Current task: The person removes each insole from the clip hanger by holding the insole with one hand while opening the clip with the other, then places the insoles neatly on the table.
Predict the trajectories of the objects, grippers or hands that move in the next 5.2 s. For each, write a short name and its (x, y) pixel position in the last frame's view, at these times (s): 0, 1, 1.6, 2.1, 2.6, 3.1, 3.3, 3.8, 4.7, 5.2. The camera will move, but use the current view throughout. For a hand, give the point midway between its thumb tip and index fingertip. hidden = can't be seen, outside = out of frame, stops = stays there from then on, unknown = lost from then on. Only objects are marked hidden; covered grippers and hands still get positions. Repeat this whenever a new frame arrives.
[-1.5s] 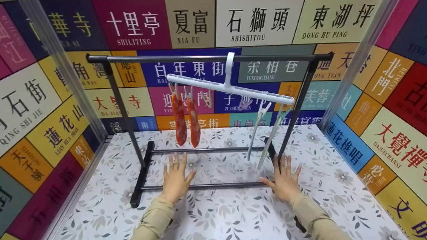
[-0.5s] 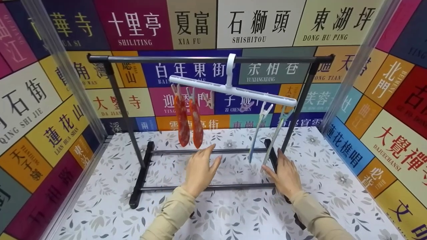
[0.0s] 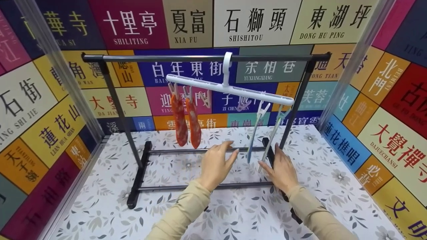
blue insole: (270, 143) (270, 143) (270, 143) (268, 152) (269, 151) (271, 151) (272, 151) (278, 149) (293, 149) (302, 157)
left hand: (240, 143) (273, 126) (284, 113) (289, 110) (291, 114) (288, 116) (286, 117) (288, 118) (264, 115) (240, 124)
right hand: (273, 149) (272, 147) (272, 145) (270, 145) (273, 149) (274, 148) (275, 151) (282, 158) (298, 160) (314, 168)

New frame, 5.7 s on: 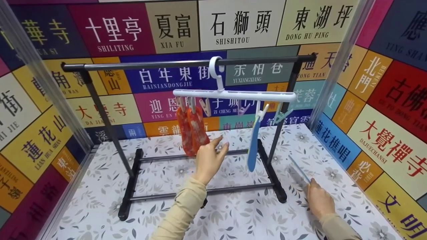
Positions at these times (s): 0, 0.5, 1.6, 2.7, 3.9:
blue insole: (301, 171) (295, 178) (303, 194) stops
left hand: (230, 136) (227, 139) (228, 135) (244, 120) (258, 109)
right hand: (314, 178) (304, 186) (266, 154) (249, 150) (253, 149)

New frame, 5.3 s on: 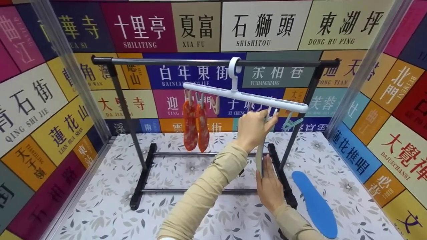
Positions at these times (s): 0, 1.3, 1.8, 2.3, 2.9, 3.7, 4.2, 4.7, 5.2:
blue insole: (260, 151) (262, 165) (262, 166) (266, 172) (287, 180) (314, 187) (312, 189) (312, 197) (315, 199)
left hand: (276, 116) (264, 126) (240, 135) (231, 142) (228, 147) (224, 154) (220, 156) (219, 157) (217, 157)
right hand: (264, 161) (275, 176) (278, 179) (286, 182) (309, 191) (332, 197) (330, 199) (320, 200) (297, 186)

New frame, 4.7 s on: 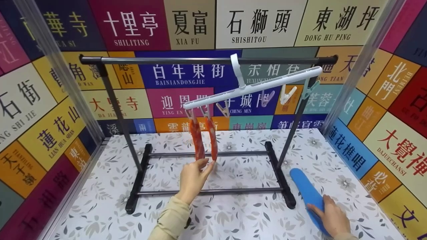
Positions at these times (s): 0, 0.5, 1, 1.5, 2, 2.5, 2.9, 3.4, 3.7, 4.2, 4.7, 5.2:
blue insole: (311, 195) (299, 196) stops
red patterned insole: (212, 139) (212, 139) (212, 139) (212, 139) (212, 139) (212, 139) (200, 135) (200, 134) (195, 137) (197, 142) (198, 146) (206, 150)
left hand: (217, 157) (214, 158) (207, 153) (200, 144) (202, 130) (200, 116) (206, 111) (210, 108) (210, 110) stops
right hand: (318, 197) (295, 184) (260, 165) (232, 162) (219, 154) (212, 146) (209, 141) (211, 139) (211, 142) (212, 147) (213, 151) (223, 158)

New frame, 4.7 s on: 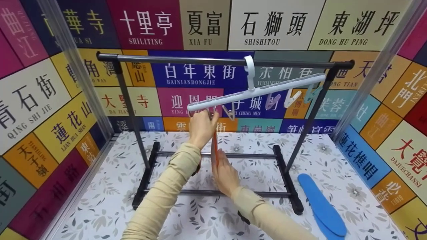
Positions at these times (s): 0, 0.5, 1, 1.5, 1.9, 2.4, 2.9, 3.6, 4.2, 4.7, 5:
red patterned insole: (216, 147) (223, 150) (244, 151) (269, 158) (293, 164) (314, 176) (322, 182) (316, 190) (324, 201) (325, 204) (325, 204)
left hand: (219, 114) (219, 113) (217, 113) (218, 116) (217, 120) (210, 130) (211, 145) (214, 152) (212, 156) (203, 158) (189, 151)
right hand: (221, 152) (231, 160) (256, 165) (285, 165) (309, 173) (334, 185) (341, 191) (330, 196) (313, 188) (292, 181) (277, 175)

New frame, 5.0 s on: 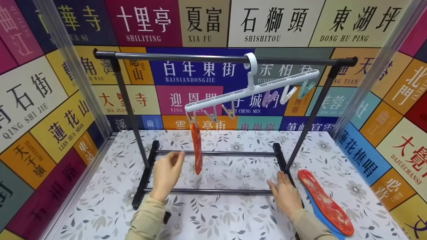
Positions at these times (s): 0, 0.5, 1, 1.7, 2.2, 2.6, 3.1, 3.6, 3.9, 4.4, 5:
red patterned insole: (197, 147) (197, 147) (197, 147) (197, 147) (197, 147) (199, 144) (198, 144) (200, 144) (201, 146) (204, 148) (214, 151)
left hand: (189, 150) (181, 135) (179, 124) (186, 116) (194, 112) (201, 110) (202, 113) (202, 114) (201, 116) stops
right hand: (278, 173) (250, 169) (228, 165) (210, 159) (203, 153) (200, 152) (201, 151) (205, 150) (206, 152) (212, 157) (221, 159)

